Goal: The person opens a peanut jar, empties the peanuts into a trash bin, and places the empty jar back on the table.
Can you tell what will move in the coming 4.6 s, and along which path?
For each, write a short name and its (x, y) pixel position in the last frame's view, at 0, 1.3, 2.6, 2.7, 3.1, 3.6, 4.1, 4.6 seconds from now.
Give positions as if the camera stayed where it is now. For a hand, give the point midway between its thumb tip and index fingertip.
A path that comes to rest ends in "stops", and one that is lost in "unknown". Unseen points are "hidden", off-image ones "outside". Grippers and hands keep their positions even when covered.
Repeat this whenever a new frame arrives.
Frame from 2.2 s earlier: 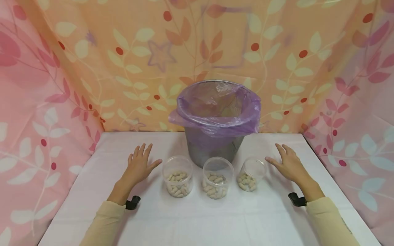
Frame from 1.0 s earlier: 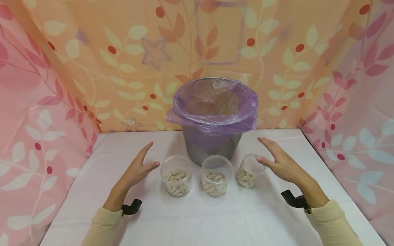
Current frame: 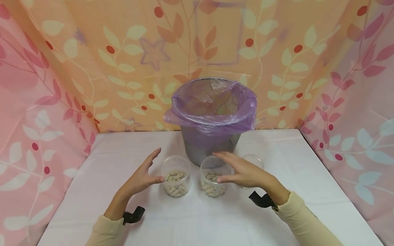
clear plastic peanut jar: (176, 178) (175, 178) (175, 177) (175, 177) (173, 174) (172, 170) (174, 165) (182, 160)
clear round jar lid: (175, 169) (174, 169) (173, 169) (172, 168) (171, 166) (170, 159) (172, 154) (180, 149)
left hand: (163, 164) (167, 173) (169, 175) (169, 174) (167, 171) (166, 166) (168, 162) (176, 158)
right hand: (214, 167) (181, 169) (179, 169) (179, 168) (177, 164) (177, 159) (179, 154) (187, 151)

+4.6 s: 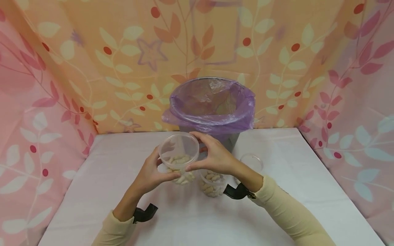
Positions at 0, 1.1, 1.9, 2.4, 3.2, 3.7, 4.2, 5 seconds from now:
clear plastic peanut jar: (180, 161) (208, 162) (212, 163) (216, 166) stops
clear round jar lid: (179, 150) (208, 151) (213, 153) (218, 155) (219, 156) (219, 157) (219, 160) (217, 156)
left hand: (175, 158) (205, 158) (210, 160) (215, 162) (217, 162) (218, 164) (218, 167) (215, 162)
right hand: (185, 151) (216, 153) (223, 153) (216, 153) (208, 156) (209, 158) (214, 172) (205, 156)

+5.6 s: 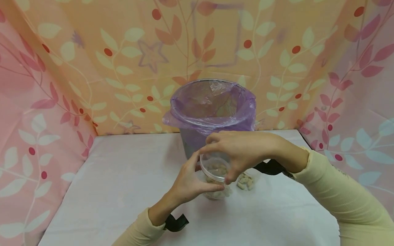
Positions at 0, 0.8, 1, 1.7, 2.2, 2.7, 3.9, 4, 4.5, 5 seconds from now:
clear round jar lid: (219, 162) (216, 159) (217, 159) (215, 158) (217, 159) (217, 161) (220, 151) (221, 150) (227, 138) (240, 119)
right hand: (212, 171) (204, 161) (205, 161) (206, 161) (208, 165) (211, 169) (213, 155) (214, 154) (220, 142) (234, 123)

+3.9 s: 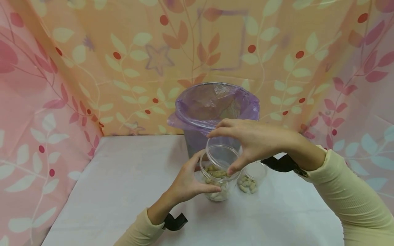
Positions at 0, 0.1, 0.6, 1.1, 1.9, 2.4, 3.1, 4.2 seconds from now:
clear round jar lid: (224, 152) (224, 151) (229, 139) (242, 120) (268, 103) (278, 103) (268, 120) (259, 143)
right hand: (217, 156) (218, 155) (224, 143) (238, 124) (263, 103) (274, 102) (265, 118) (256, 140)

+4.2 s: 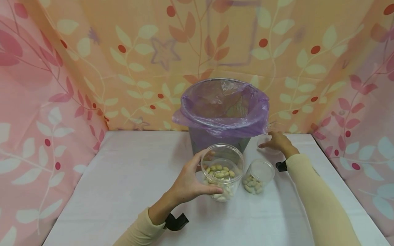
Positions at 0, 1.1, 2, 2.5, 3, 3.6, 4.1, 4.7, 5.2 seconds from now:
right hand: (263, 139) (264, 144) (269, 139) (273, 129) (276, 111) (265, 93) (258, 98) (267, 98) (263, 101)

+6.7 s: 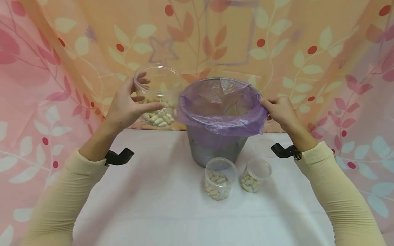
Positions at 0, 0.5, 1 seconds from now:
clear plastic peanut jar: (158, 98) (148, 74) (141, 66)
left hand: (154, 89) (146, 71) (137, 59)

